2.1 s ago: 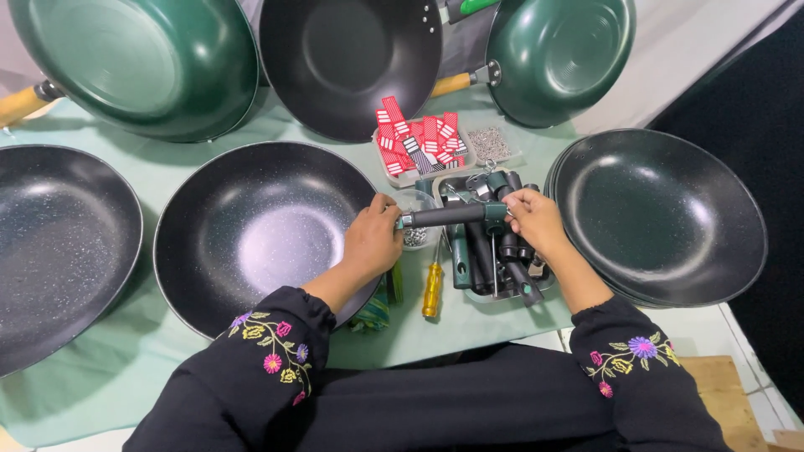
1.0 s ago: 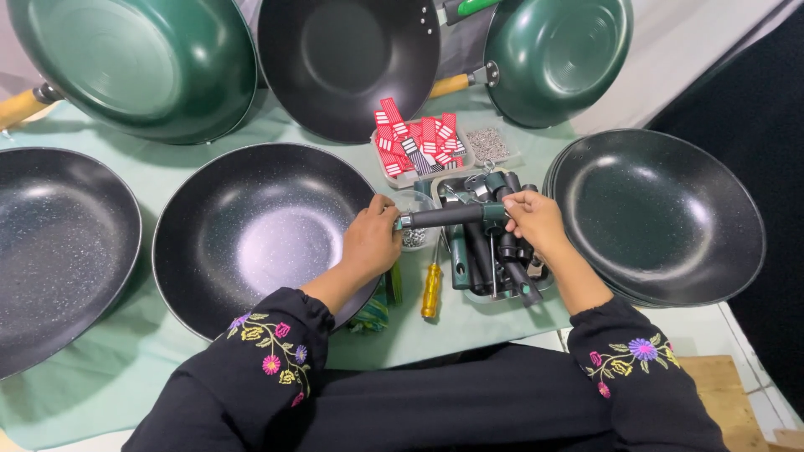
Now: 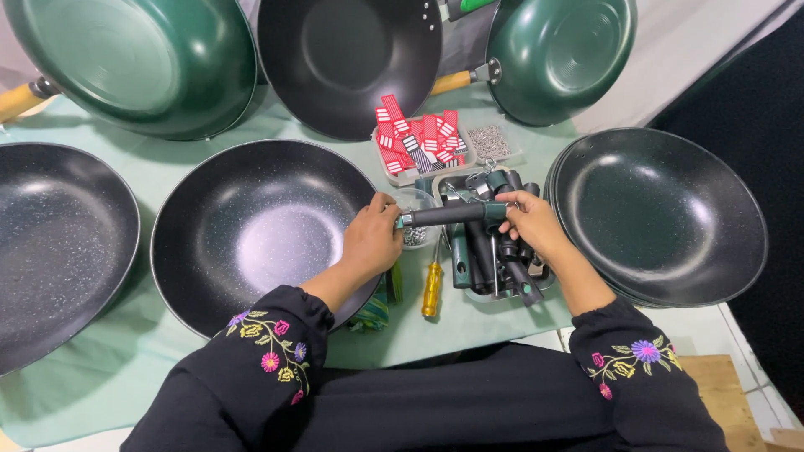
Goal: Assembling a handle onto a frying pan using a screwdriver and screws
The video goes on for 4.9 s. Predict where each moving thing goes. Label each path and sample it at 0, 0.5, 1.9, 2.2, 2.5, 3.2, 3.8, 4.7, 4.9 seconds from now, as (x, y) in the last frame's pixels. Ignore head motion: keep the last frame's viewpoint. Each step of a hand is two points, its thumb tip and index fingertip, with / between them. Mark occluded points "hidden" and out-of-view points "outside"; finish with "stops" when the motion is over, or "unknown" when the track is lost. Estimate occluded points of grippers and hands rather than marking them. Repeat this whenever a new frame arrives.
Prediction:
right hand: (510, 211)/(498, 198) (510, 216)/(502, 195) (512, 205)/(508, 197) (512, 204)/(507, 196) (512, 203)/(506, 197) (512, 202)/(505, 201) (515, 197)/(507, 196) (520, 194)/(514, 190) (519, 194)/(514, 189)

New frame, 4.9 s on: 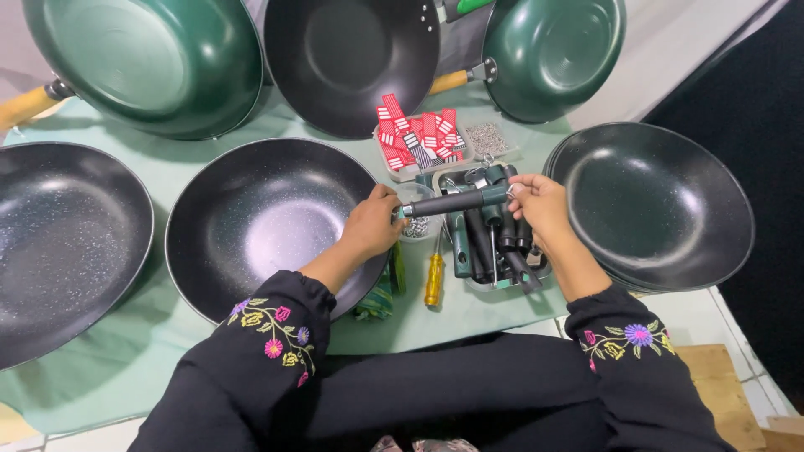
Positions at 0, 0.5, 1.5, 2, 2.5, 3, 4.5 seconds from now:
dark gray pan handle with green ends and metal ring: (454, 202) (455, 201) (447, 191) stops
right hand: (516, 186)/(512, 182) (515, 183)/(513, 178) (505, 166)/(503, 161) stops

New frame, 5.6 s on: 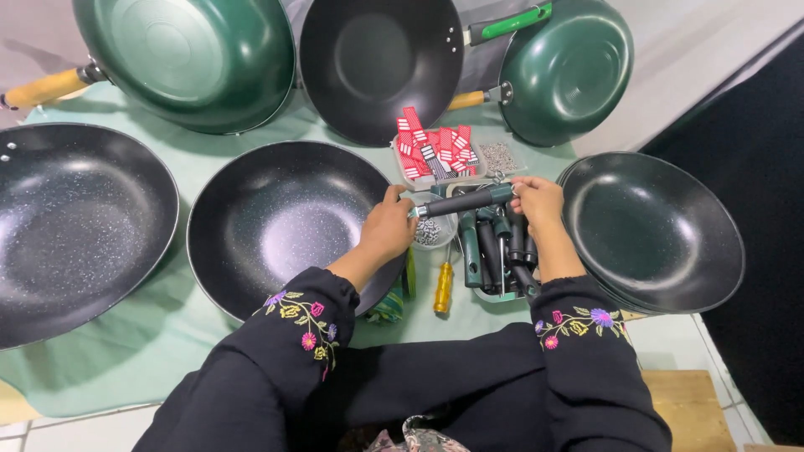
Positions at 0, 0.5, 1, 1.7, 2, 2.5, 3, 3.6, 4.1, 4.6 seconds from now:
right hand: (518, 186)/(514, 181) (515, 190)/(515, 178) (514, 180)/(513, 188) (515, 183)/(512, 185) (515, 193)/(513, 179) (517, 188)/(514, 181) (517, 187)/(515, 182) (517, 191)/(514, 191) (517, 184)/(513, 190) (516, 200)/(512, 200)

